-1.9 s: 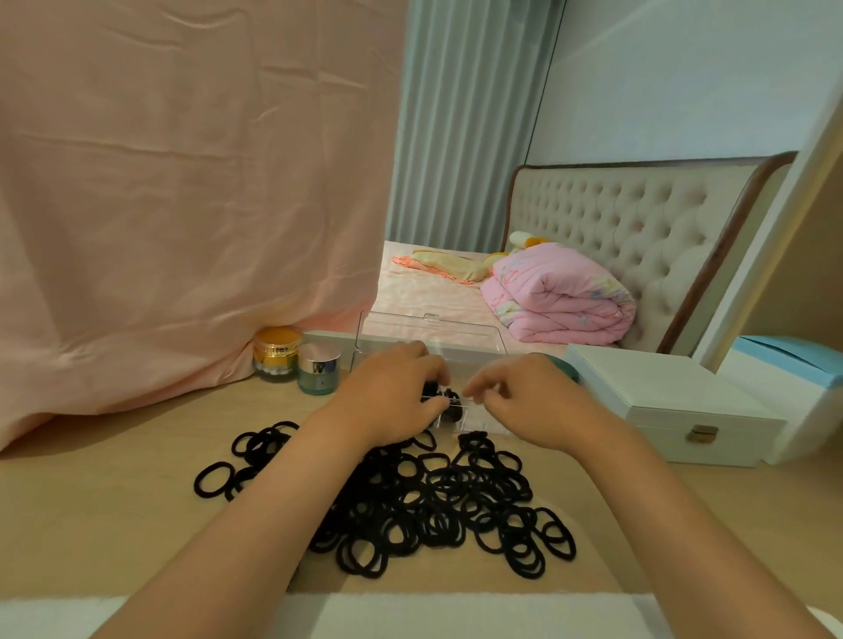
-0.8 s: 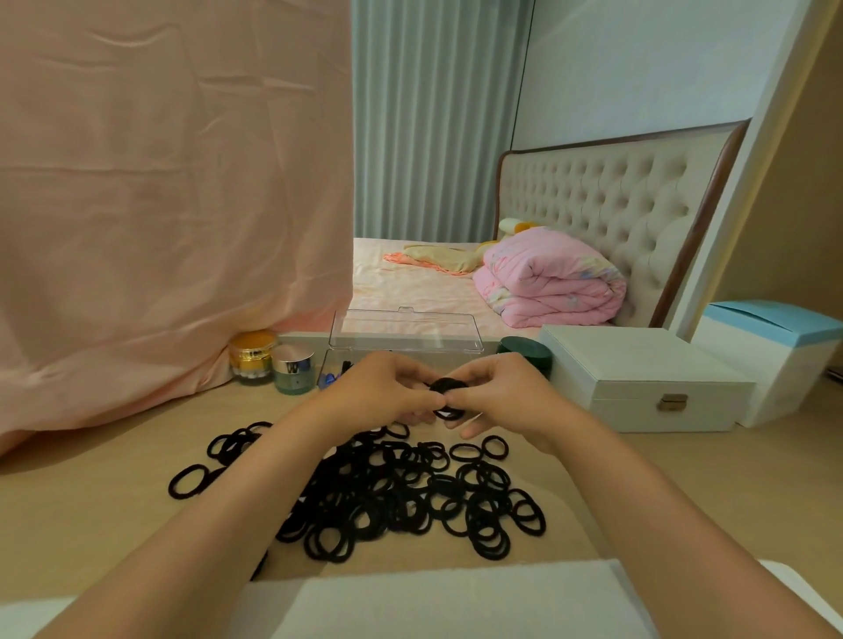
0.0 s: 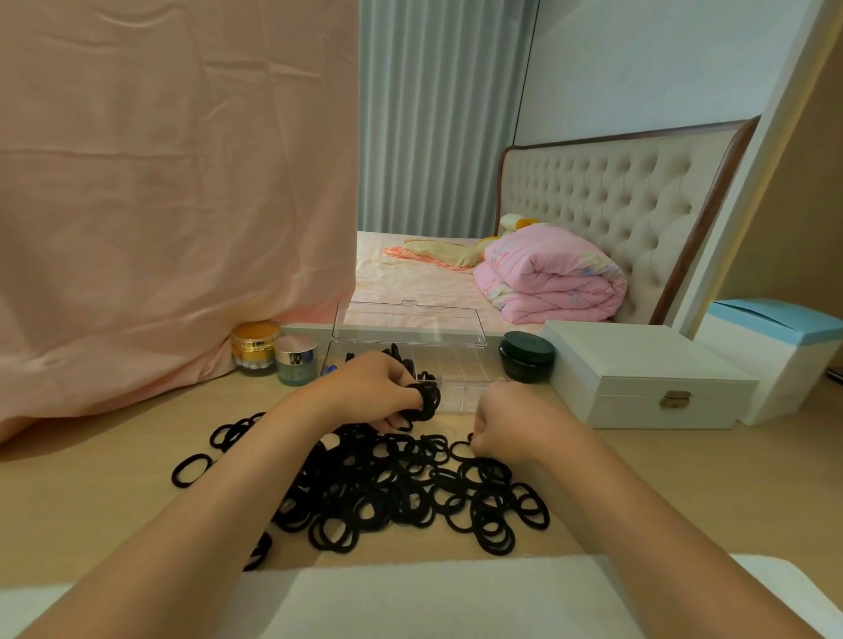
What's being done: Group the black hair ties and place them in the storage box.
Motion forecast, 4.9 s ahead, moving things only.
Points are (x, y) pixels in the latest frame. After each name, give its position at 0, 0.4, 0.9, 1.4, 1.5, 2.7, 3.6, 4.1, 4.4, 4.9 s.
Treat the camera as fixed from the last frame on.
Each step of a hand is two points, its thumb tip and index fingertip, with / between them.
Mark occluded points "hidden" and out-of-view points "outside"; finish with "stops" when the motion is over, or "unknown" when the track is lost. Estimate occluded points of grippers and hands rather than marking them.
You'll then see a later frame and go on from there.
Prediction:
bunch of black hair ties: (421, 399) (432, 396) (395, 386) (393, 390) (393, 394) (437, 385) (419, 368) (405, 370) (416, 371) (429, 376)
left hand: (419, 398)/(417, 403) (432, 398)/(440, 399) (392, 385)/(396, 378) (392, 388)/(397, 378) (395, 391)/(399, 384) (431, 382)/(430, 370) (405, 362)/(414, 336) (413, 369)/(408, 329) (413, 381)/(415, 343) (418, 375)/(422, 321)
right hand: (476, 443)/(480, 441) (437, 392)/(435, 398) (425, 399)/(431, 410) (419, 456)/(415, 452) (420, 435)/(412, 434) (431, 384)/(426, 379) (433, 363)/(433, 357) (416, 379)/(412, 379) (415, 386)/(430, 397) (438, 369)/(427, 339)

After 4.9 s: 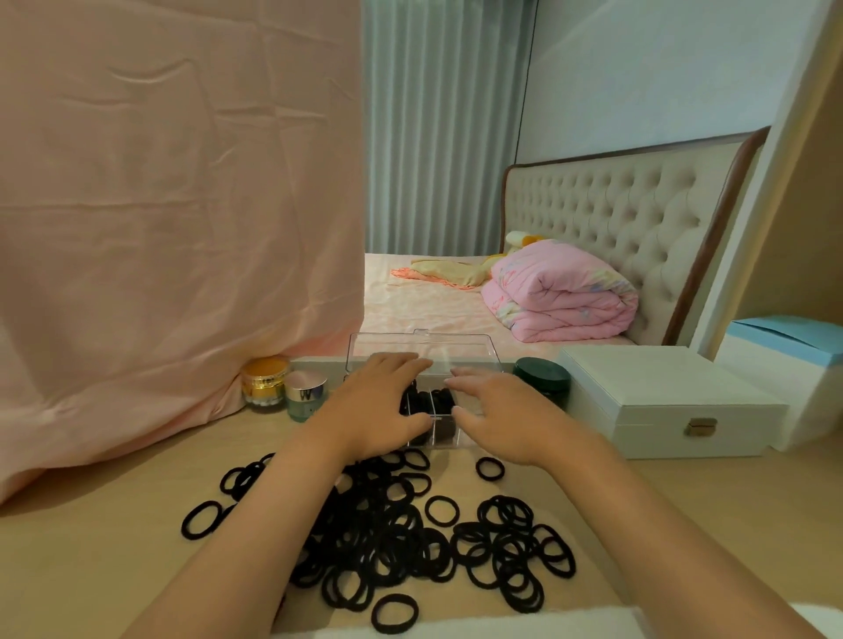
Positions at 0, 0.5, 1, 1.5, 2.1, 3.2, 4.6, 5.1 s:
bunch of black hair ties: hidden hidden (394, 496) (346, 514) (362, 479) (386, 470) (465, 407) (484, 397)
left hand: (431, 411)/(433, 353) (412, 569)/(401, 471) (403, 517)/(400, 442) (343, 535)/(351, 500) (347, 473)/(345, 469) (352, 470)/(357, 468) (402, 384)/(405, 390) (490, 390)/(486, 388)
right hand: (450, 404)/(439, 371) (437, 529)/(443, 460) (420, 478)/(415, 445) (362, 544)/(351, 515) (384, 477)/(372, 472) (388, 456)/(390, 468) (463, 409)/(457, 404) (478, 393)/(480, 387)

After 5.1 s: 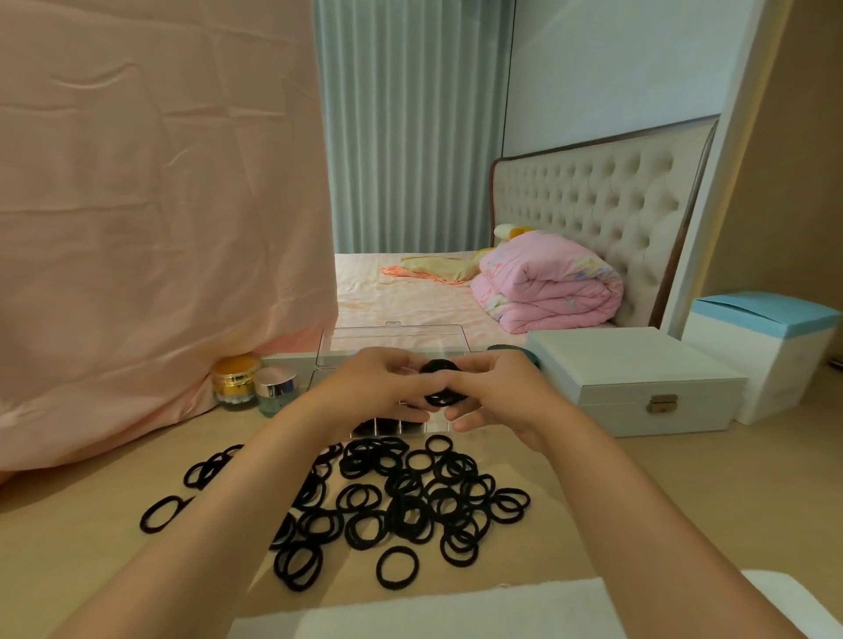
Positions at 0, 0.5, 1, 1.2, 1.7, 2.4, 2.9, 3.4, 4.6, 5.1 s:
bunch of black hair ties: (440, 382) (448, 366) (427, 385) (425, 395) (417, 406) stops
bunch of black hair ties: hidden hidden hidden hidden hidden hidden (448, 468) (440, 440) (404, 470) (387, 455)
left hand: (444, 374)/(444, 373) (410, 393)/(407, 360) (397, 406)/(391, 358) (393, 405)/(388, 361) (409, 412)/(416, 367) (428, 410)/(439, 385) (420, 500)/(396, 487) (387, 454)/(402, 449) (362, 452)/(374, 447) (368, 442)/(373, 445)
right hand: (433, 378)/(439, 373) (446, 360)/(450, 361) (427, 383)/(436, 379) (426, 389)/(431, 392) (418, 396)/(437, 418) (462, 407)/(440, 420) (447, 477)/(456, 460) (437, 441)/(423, 434) (410, 475)/(390, 452) (402, 459)/(392, 459)

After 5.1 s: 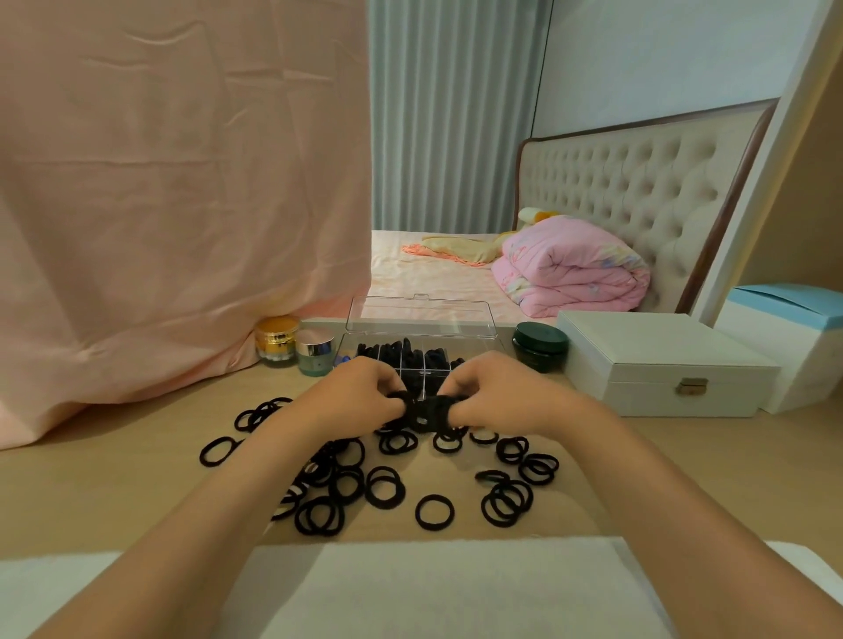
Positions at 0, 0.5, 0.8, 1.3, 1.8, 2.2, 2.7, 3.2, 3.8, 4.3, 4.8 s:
bunch of black hair ties: (427, 412) (435, 397) (422, 411) (430, 404) (447, 391) (449, 388) (462, 366) (484, 332) (457, 347) (455, 359) (455, 359)
left hand: (407, 401)/(413, 403) (428, 375)/(438, 395) (424, 413)/(431, 404) (434, 401)/(445, 382) (419, 381)/(430, 370) (438, 381)/(444, 373) (463, 360)/(470, 346) (444, 343)/(448, 330) (441, 355)/(442, 325) (445, 361)/(450, 336) (448, 373)/(442, 331)
right hand: (441, 417)/(432, 416) (441, 402)/(434, 395) (426, 412)/(420, 402) (430, 398)/(423, 390) (452, 389)/(441, 384) (452, 381)/(436, 380) (453, 360)/(448, 353) (482, 326)/(484, 325) (453, 346)/(463, 350) (471, 332)/(452, 328) (440, 375)/(436, 356)

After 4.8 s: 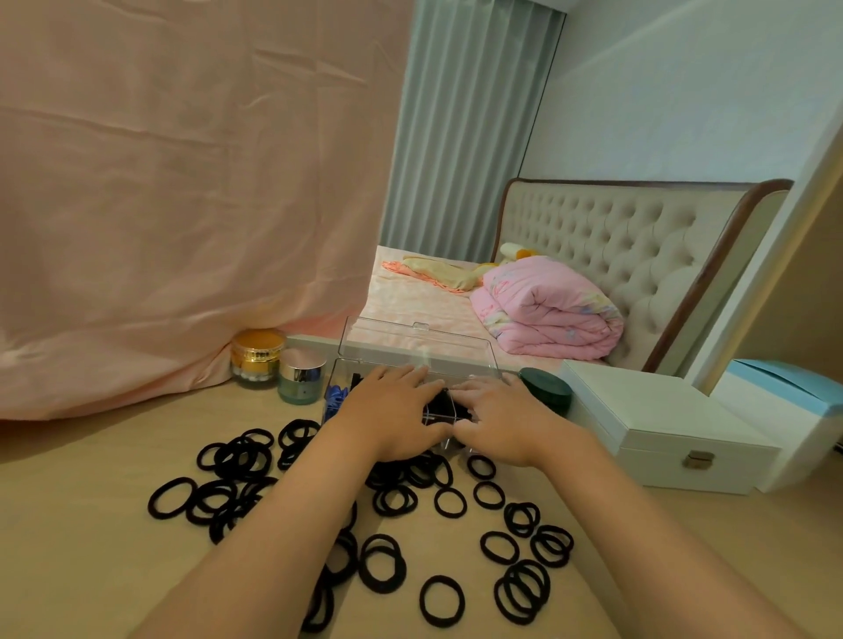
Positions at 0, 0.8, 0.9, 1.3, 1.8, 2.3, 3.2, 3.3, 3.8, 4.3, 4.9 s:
bunch of black hair ties: hidden hidden hidden hidden (388, 542) (367, 490) (331, 515) (319, 501) (330, 536) (336, 510) (373, 484)
left hand: (456, 421)/(448, 370) (457, 558)/(460, 466) (453, 612)/(446, 478) (451, 546)/(449, 452) (408, 539)/(418, 509) (375, 476)/(390, 481) (334, 508)/(348, 508) (333, 484)/(344, 491) (329, 518)/(356, 498) (328, 495)/(362, 483) (345, 474)/(344, 460)
right hand: (448, 422)/(438, 397) (452, 535)/(466, 461) (440, 515)/(450, 455) (497, 474)/(476, 445) (495, 526)/(481, 512) (496, 506)/(475, 489) (460, 473)/(433, 478) (444, 497)/(420, 502) (426, 563)/(421, 550) (434, 481)/(397, 466) (405, 490)/(399, 497)

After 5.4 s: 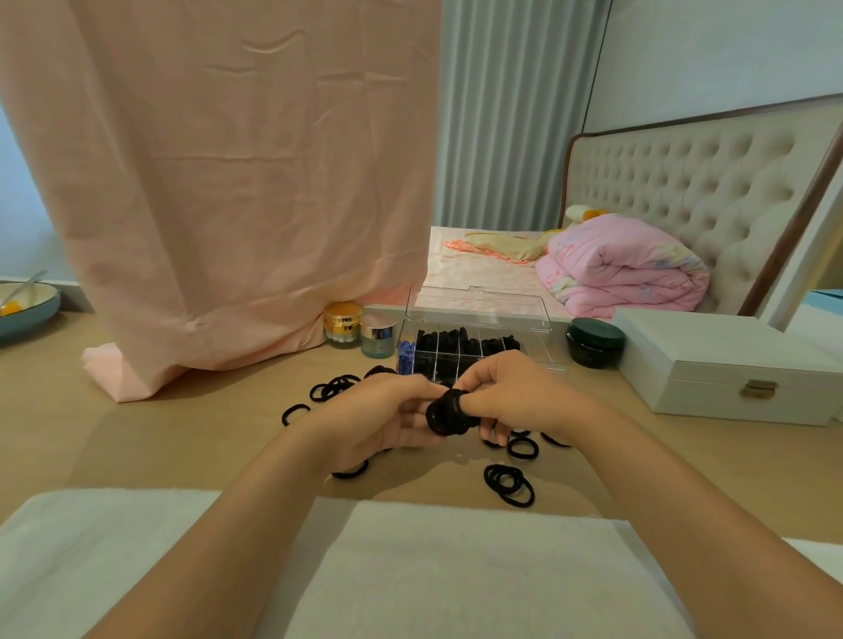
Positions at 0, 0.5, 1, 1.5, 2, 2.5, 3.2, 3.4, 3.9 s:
bunch of black hair ties: (449, 412) (467, 392) (536, 344) (541, 326) (528, 355) (533, 359) stops
left hand: (444, 398)/(456, 397) (462, 389)/(473, 370) (531, 340)/(535, 328) (515, 340)/(515, 324) (520, 347)/(526, 325) (527, 351)/(532, 330) (530, 349)/(534, 332) (532, 383)/(536, 389) (508, 471)/(528, 472)
right hand: (457, 407)/(449, 409) (468, 372)/(463, 361) (536, 341)/(526, 341) (542, 318)/(546, 319) (525, 345)/(526, 349) (563, 325)/(532, 320) (558, 355)/(540, 362) (552, 412)/(534, 404) (540, 414)/(529, 415)

